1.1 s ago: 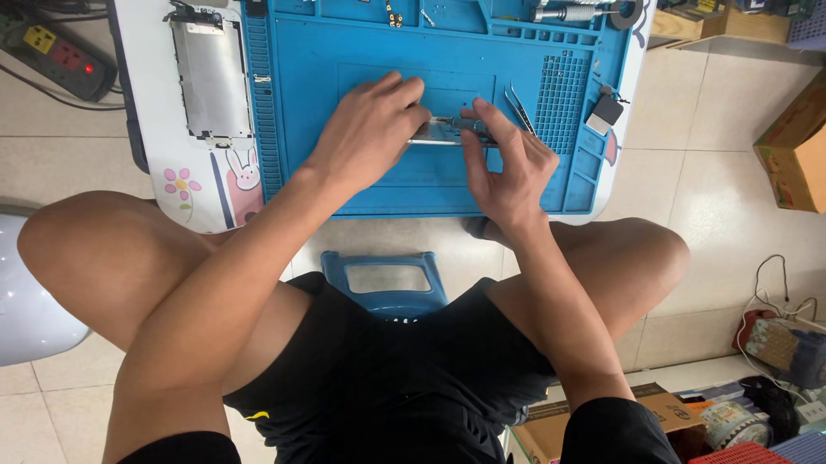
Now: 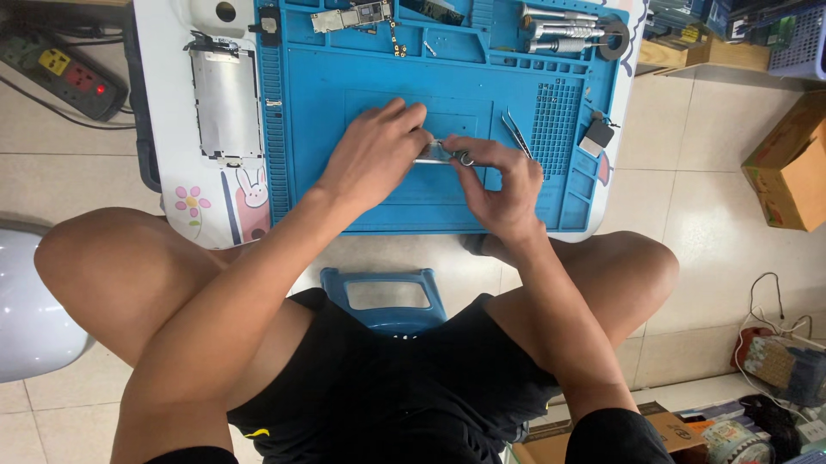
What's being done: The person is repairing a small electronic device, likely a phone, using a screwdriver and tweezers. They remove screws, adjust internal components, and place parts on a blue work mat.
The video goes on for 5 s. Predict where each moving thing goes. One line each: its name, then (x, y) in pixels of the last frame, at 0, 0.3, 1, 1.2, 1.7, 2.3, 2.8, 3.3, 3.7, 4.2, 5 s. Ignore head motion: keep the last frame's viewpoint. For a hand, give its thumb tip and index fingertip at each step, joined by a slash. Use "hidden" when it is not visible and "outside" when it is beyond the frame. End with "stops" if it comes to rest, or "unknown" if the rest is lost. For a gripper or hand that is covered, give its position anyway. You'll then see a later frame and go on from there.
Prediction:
teal precision screwdriver: (457, 155) (456, 153) (442, 147) (447, 148) (447, 138) (452, 144) (443, 148) (453, 144) (454, 143) (447, 145) (456, 145)
right hand: (452, 156)/(468, 144) (448, 157)/(460, 156) (444, 155)/(438, 152) (433, 155)/(445, 148) (453, 142)/(444, 128) (452, 143)/(455, 132) (440, 154)/(439, 151) (452, 144)/(454, 135) (455, 143)/(453, 136) (440, 154)/(446, 146) (456, 143)/(458, 134)

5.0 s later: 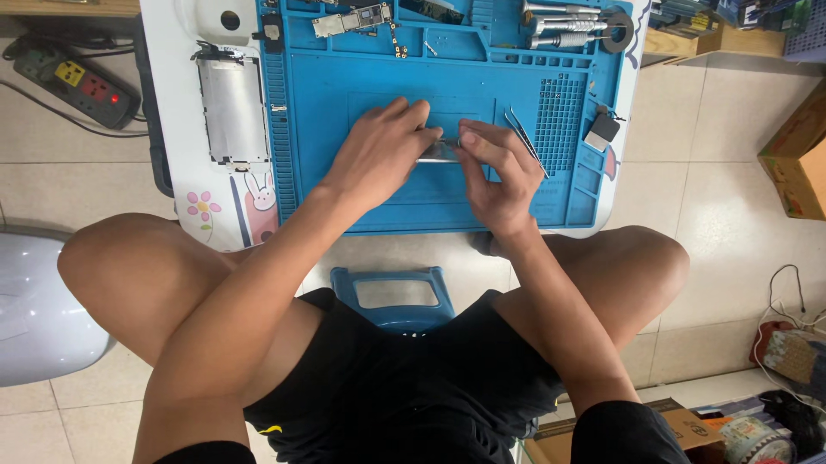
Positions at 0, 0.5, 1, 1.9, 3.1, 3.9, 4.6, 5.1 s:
silver phone housing: (441, 153) (439, 152) (442, 149) (442, 153) (450, 141) (464, 131) (469, 139) (472, 133)
teal precision screwdriver: (458, 146) (453, 150) (454, 146) (453, 150) (466, 160) (473, 174) (472, 172) (469, 169)
left hand: (423, 140)/(425, 144) (422, 147)/(427, 143) (423, 142)/(427, 141) (425, 142)/(421, 149) (430, 196)/(428, 113) (449, 166)/(453, 125) (454, 166)/(456, 122) (456, 169)/(460, 122)
right hand: (458, 144)/(459, 135) (454, 152)/(444, 152) (454, 146)/(450, 141) (453, 150)/(448, 144) (457, 161)/(460, 148) (476, 166)/(469, 172) (478, 166)/(469, 178) (464, 172)/(473, 168)

